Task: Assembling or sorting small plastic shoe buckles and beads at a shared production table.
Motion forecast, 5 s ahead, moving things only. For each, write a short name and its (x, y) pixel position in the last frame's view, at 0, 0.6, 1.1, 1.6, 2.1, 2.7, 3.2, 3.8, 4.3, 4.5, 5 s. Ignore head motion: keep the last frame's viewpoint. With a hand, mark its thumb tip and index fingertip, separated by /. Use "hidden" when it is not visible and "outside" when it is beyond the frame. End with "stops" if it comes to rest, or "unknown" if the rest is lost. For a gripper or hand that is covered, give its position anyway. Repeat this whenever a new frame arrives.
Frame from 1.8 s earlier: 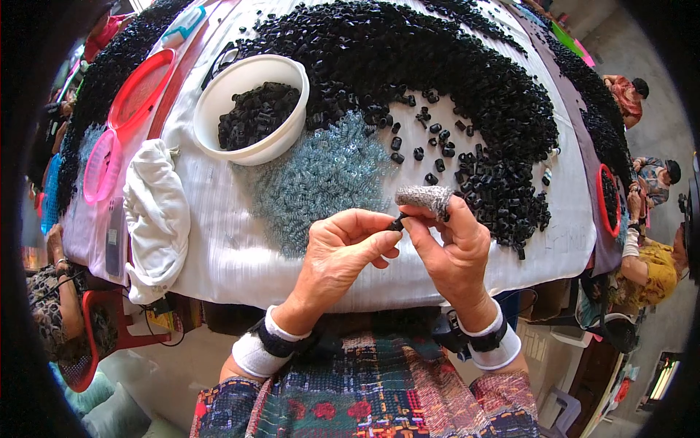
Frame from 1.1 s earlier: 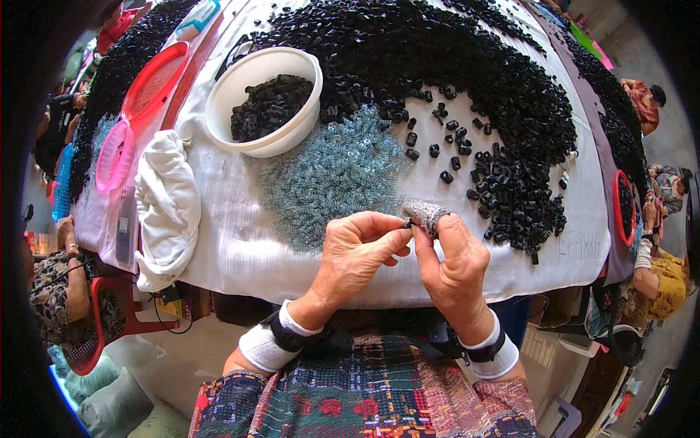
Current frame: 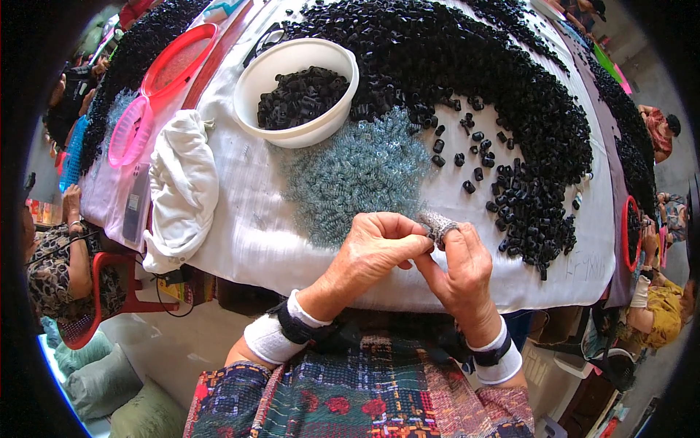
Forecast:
black plastic buckle piece: (429, 235) (437, 235) (441, 247) (368, 152) hidden hidden hidden hidden hidden hidden hidden
black plastic buckle piece: hidden hidden hidden (454, 230) (456, 228) (411, 200) (398, 205) (433, 229) (436, 229) (438, 224) (427, 216)
left hand: (427, 240)/(426, 243) (432, 242)/(433, 242) (432, 247)/(435, 248) (347, 145)/(371, 157) (315, 112)/(339, 114) (402, 198)/(404, 193) (390, 205)/(391, 198) (429, 238)/(430, 221) (428, 236)/(432, 224) (425, 229)/(431, 217) (414, 222)/(422, 211)
right hand: (423, 246)/(434, 225) (422, 247)/(444, 234) (426, 254)/(446, 247) (481, 216)/(490, 208) (455, 236)/(466, 213) (441, 223)/(451, 190) (433, 219)/(434, 198) (458, 242)/(465, 216) (460, 229)/(466, 207) (472, 225)/(476, 200) (489, 167)/(490, 141)

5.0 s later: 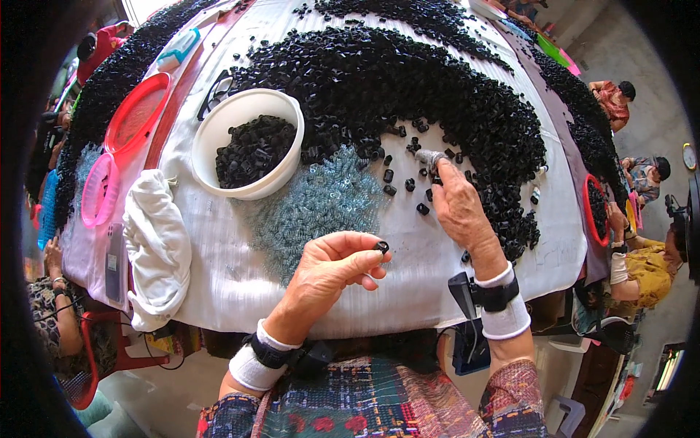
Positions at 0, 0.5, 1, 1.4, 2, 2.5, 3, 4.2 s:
black plastic buckle piece: (382, 247) (382, 251) (392, 258) (392, 254) (396, 252) (393, 257) (389, 259) (384, 253)
left hand: (372, 253)/(379, 242) (375, 258)/(380, 248) (383, 264)/(386, 253) (384, 262)/(387, 251) (392, 259)/(393, 247) (394, 262)/(391, 252) (390, 263)/(387, 255) (386, 258)/(388, 253)
right hand: (439, 185)/(437, 159) (428, 205)/(424, 192) (421, 216)/(422, 197) (422, 215)/(421, 203) (414, 248)/(411, 234) (408, 253)/(409, 240) (400, 258)/(403, 247) (399, 252)/(397, 240)

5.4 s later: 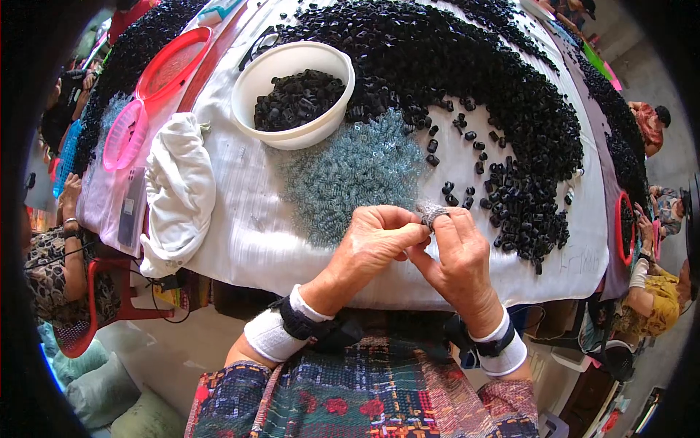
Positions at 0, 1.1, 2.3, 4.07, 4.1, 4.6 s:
black plastic buckle piece: (425, 223) (426, 221) (411, 203) (419, 217) stops
left hand: (426, 225)/(425, 229) (425, 229)/(423, 225) (408, 209)/(410, 200) (415, 228)/(417, 215) stops
right hand: (415, 245)/(433, 225) (419, 233)/(436, 226) (437, 145)/(435, 132) (457, 182)/(454, 162) stops

